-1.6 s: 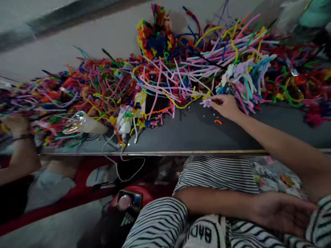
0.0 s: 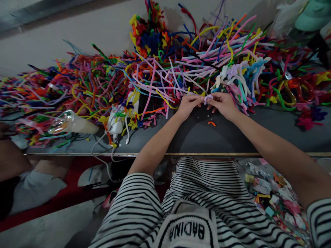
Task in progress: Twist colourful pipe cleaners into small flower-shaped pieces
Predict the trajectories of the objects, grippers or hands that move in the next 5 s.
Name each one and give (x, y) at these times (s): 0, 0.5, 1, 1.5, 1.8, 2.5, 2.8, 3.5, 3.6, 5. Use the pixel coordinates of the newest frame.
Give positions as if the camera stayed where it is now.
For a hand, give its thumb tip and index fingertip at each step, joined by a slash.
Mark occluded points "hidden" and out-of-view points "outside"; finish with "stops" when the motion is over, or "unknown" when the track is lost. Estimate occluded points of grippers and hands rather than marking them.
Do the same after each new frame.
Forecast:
left hand: (205, 98)/(205, 100) (207, 100)/(206, 101) (208, 101)/(208, 98) (210, 102)/(209, 96) (206, 99)/(206, 97) (206, 98)/(207, 99) (206, 105)/(204, 105) (209, 106)/(210, 98) (207, 103)/(209, 98) (206, 98)/(204, 97)
right hand: (203, 101)/(205, 100) (202, 100)/(206, 101) (202, 102)/(207, 102) (205, 98)/(203, 95) (204, 98)/(204, 99) (204, 99)/(205, 100) (202, 108)/(205, 106) (204, 100)/(205, 102) (205, 100)/(205, 102) (201, 104)/(202, 96)

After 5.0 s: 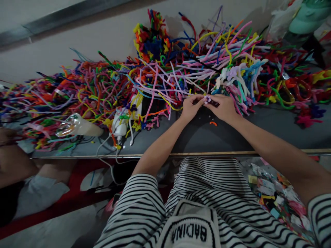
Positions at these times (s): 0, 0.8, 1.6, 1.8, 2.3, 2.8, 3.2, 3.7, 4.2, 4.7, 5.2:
left hand: (207, 98)/(206, 98) (211, 105)/(206, 104) (210, 100)/(206, 99) (210, 100)/(206, 100) (206, 98)/(206, 101) (206, 99)/(206, 104) (208, 101)/(207, 104) (209, 99)/(208, 102) stops
right hand: (203, 104)/(203, 98) (209, 104)/(202, 104) (205, 97)/(204, 99) (206, 98)/(205, 98) (210, 99)/(207, 99) (210, 99)/(208, 99) (209, 100)/(208, 100) (207, 95)/(206, 98) (206, 96)/(207, 96) (208, 99)/(207, 99) (205, 98)/(206, 100)

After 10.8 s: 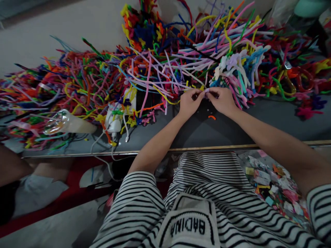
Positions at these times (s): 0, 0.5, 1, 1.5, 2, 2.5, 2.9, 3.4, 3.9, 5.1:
lavender pipe cleaner flower: (206, 91) (205, 92) (205, 93) (202, 86) (198, 98) (203, 106) (202, 103) (202, 96) hidden (204, 105)
short white pipe cleaner: hidden hidden hidden hidden hidden hidden hidden (205, 87) (206, 96) (214, 94)
left hand: (205, 91)/(203, 95) (206, 90)/(204, 95) (205, 88)/(203, 94) (195, 79)/(199, 90) (195, 79)/(199, 84) (203, 109)/(200, 104) (205, 106)/(201, 102) (200, 99)/(198, 95) (201, 97)/(199, 99) (199, 93)/(205, 98)
right hand: (205, 93)/(203, 94) (203, 93)/(204, 94) (204, 89)/(204, 95) (202, 92)/(202, 89) (204, 88)/(205, 92) (206, 93)/(206, 87) (208, 97)/(206, 93) (210, 91)/(208, 91) (209, 96)/(206, 96) (215, 94)/(211, 98)

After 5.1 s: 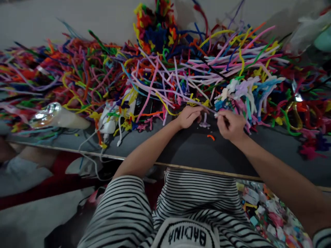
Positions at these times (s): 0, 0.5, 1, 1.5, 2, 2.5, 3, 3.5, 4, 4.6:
lavender pipe cleaner flower: (204, 124) (204, 124) (198, 134) (204, 124) (201, 120) (204, 116) (203, 115) (204, 114) (194, 106) (194, 107)
short white pipe cleaner: (216, 115) (206, 127) (208, 133) (206, 123) (204, 117) (209, 113) (209, 109) (210, 109) (210, 107) (202, 108)
left hand: (200, 112)/(206, 116) (201, 125)/(207, 108) (196, 145)/(206, 126) (208, 129)/(204, 129) (205, 129)/(212, 111) (206, 120)/(209, 106) (205, 117)/(208, 107) (202, 113)/(207, 107) (198, 106)/(199, 102) (199, 107)/(199, 104)
right hand: (217, 116)/(213, 118) (209, 127)/(211, 131) (211, 132)/(212, 135) (208, 125)/(207, 128) (204, 120)/(202, 119) (206, 112)/(208, 117) (206, 110)/(208, 114) (204, 110)/(209, 115) (209, 104)/(203, 111) (200, 109)/(201, 115)

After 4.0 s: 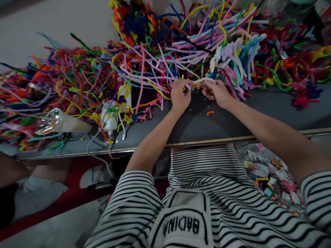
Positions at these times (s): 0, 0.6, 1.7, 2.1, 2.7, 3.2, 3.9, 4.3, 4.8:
lavender pipe cleaner flower: (188, 86) (188, 86) (187, 90) (187, 89) (194, 87) (194, 91) (195, 96) hidden hidden
short white pipe cleaner: (203, 81) (195, 83) (194, 86) (198, 87) (198, 87) (198, 90) (200, 94) (196, 90) (194, 90)
left hand: (192, 83)/(192, 81) (192, 83)/(192, 81) (193, 86)/(191, 90) (196, 88)/(193, 91) (193, 87)/(193, 81) (195, 89)/(196, 91) (198, 92)/(198, 97) (189, 92)/(193, 95) (190, 88)/(191, 92)
right hand: (200, 75)/(197, 87) (193, 82)/(195, 91) (199, 91)/(196, 90) (204, 87)/(199, 88) (201, 90)/(199, 90) (201, 90)/(198, 91) (203, 94)/(201, 96) (201, 89)/(199, 91) (198, 94)/(195, 94)

